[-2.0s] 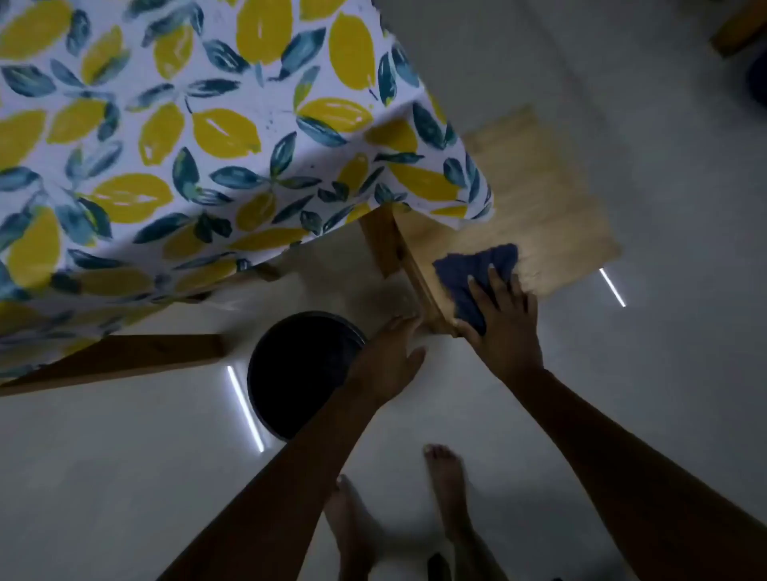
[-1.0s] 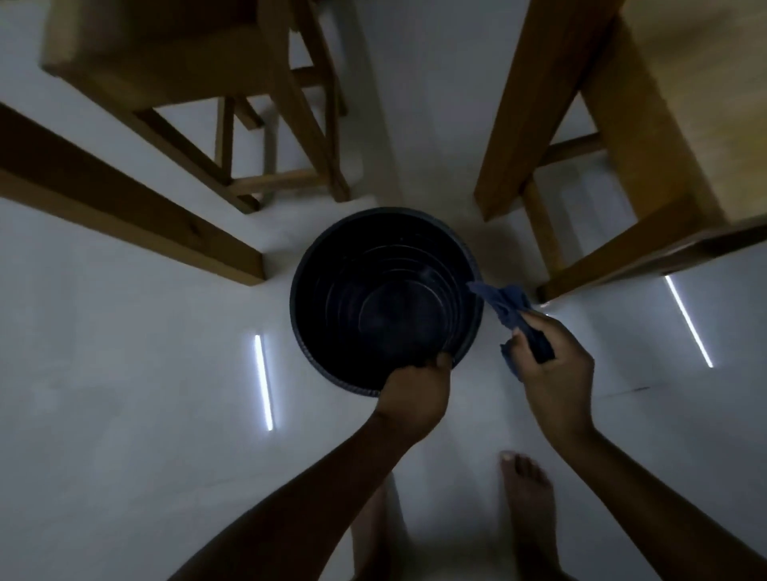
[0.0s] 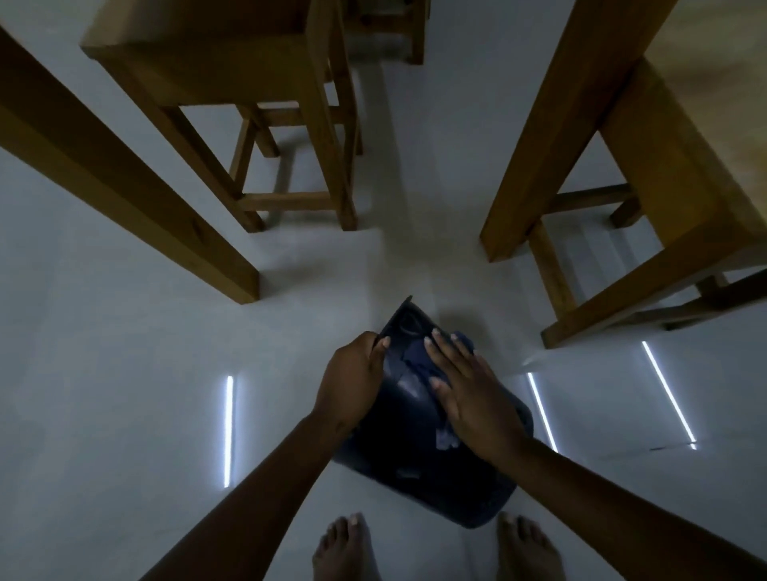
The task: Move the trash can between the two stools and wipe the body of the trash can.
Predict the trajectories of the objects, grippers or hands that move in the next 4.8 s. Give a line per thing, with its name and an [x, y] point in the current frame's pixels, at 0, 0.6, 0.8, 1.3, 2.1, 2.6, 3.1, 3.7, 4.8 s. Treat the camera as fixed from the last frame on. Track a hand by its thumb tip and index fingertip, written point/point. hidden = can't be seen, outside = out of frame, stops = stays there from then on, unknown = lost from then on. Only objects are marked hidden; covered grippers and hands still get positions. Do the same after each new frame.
dark blue rag: [439, 357] [472, 396] [438, 371] [469, 356] [467, 365] [461, 394] [454, 389] [479, 388] [476, 367]
black plastic trash can: [429, 419] [428, 417] [428, 417] [439, 400] [427, 415] [434, 417] [432, 424] [442, 411] [446, 398]
left hand: [383, 334]/[381, 359] [388, 331]/[383, 353] [391, 330]/[388, 350] [380, 354]/[374, 370] [401, 321]/[402, 329] [398, 341]/[403, 322] [406, 334]/[414, 327] [399, 352]/[401, 345] [393, 353]/[388, 362]
right hand: [431, 374]/[430, 336] [424, 427]/[431, 376] [430, 371]/[435, 332] [464, 349]/[471, 319] [465, 359]/[463, 334] [438, 402]/[449, 356] [429, 401]/[426, 355] [478, 384]/[483, 348] [478, 353]/[488, 320]

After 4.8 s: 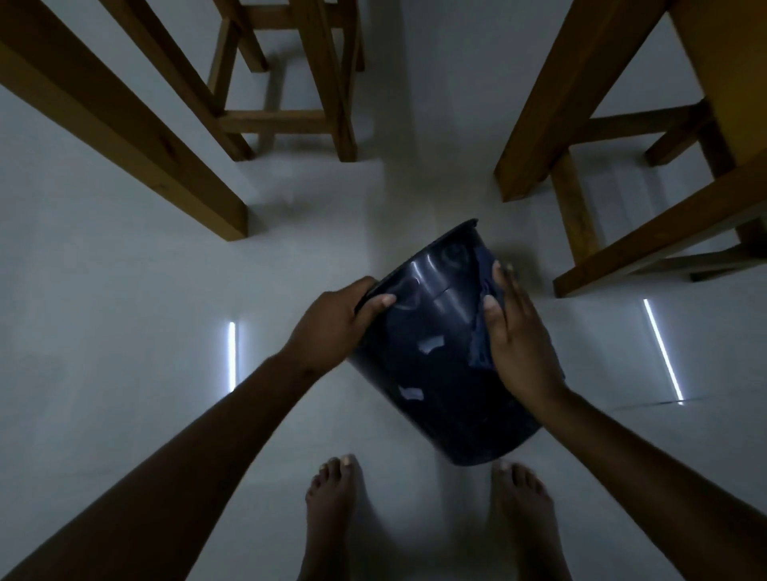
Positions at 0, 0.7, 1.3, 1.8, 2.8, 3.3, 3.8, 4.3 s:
dark blue rag: [484, 311] [467, 321] [484, 315] [484, 336] [460, 357] [476, 330] [480, 347] [473, 349]
black plastic trash can: [448, 344] [439, 355] [442, 337] [439, 351] [432, 378] [435, 354] [438, 357] [427, 357]
left hand: [391, 293]/[385, 303] [416, 263]/[419, 264] [391, 271]/[397, 275] [406, 263]/[415, 262] [417, 275]/[423, 276] [388, 291]/[388, 296] [407, 264]/[404, 274] [399, 283]/[398, 283]
right hand: [488, 296]/[501, 260] [445, 331]/[445, 284] [481, 300]/[492, 261] [460, 338]/[472, 293] [427, 391]/[416, 344] [467, 327]/[468, 283] [465, 344]/[471, 301] [455, 355]/[454, 308]

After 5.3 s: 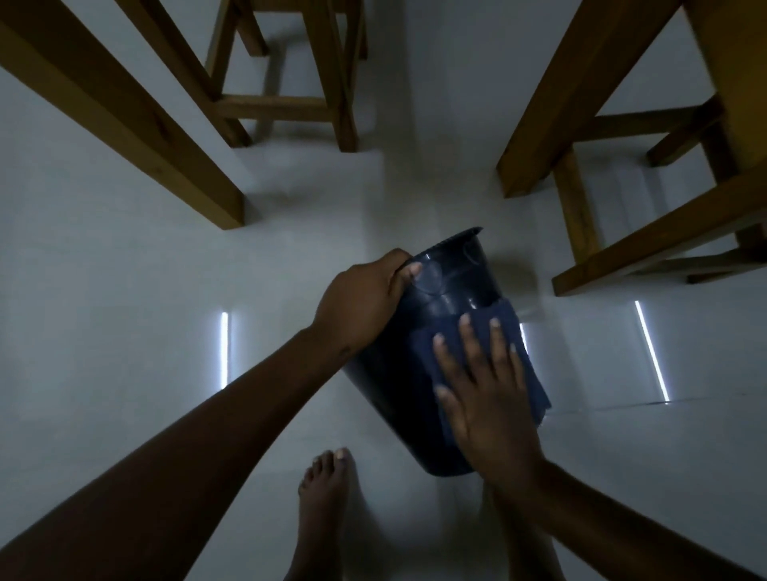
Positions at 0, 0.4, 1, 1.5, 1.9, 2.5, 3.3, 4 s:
dark blue rag: [477, 359] [498, 352] [479, 328] [502, 318] [484, 324] [483, 333] [480, 328] [480, 338]
black plastic trash can: [441, 353] [446, 349] [452, 347] [458, 335] [446, 353] [437, 351] [453, 347] [451, 344]
left hand: [415, 262]/[408, 273] [409, 265]/[405, 280] [425, 256]/[420, 270] [399, 276]/[391, 294] [430, 258]/[429, 269] [418, 257]/[427, 258] [414, 268]/[402, 292] [401, 270]/[391, 295]
right hand: [442, 376]/[442, 328] [464, 352]/[473, 305] [440, 348]/[437, 298] [474, 313]/[483, 267] [466, 322]/[468, 275] [481, 327]/[492, 283] [449, 342]/[447, 292] [447, 359]/[448, 310]

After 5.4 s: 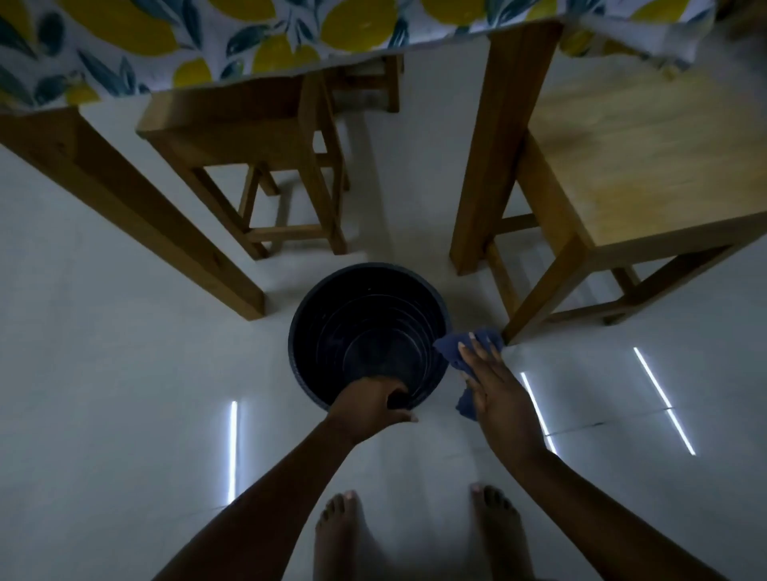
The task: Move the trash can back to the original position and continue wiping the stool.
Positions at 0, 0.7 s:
dark blue rag: [469, 364] [619, 211]
black plastic trash can: [369, 338] [390, 340]
left hand: [419, 415]/[404, 395] [544, 253]/[537, 237]
right hand: [469, 378]/[462, 342] [585, 214]/[603, 184]

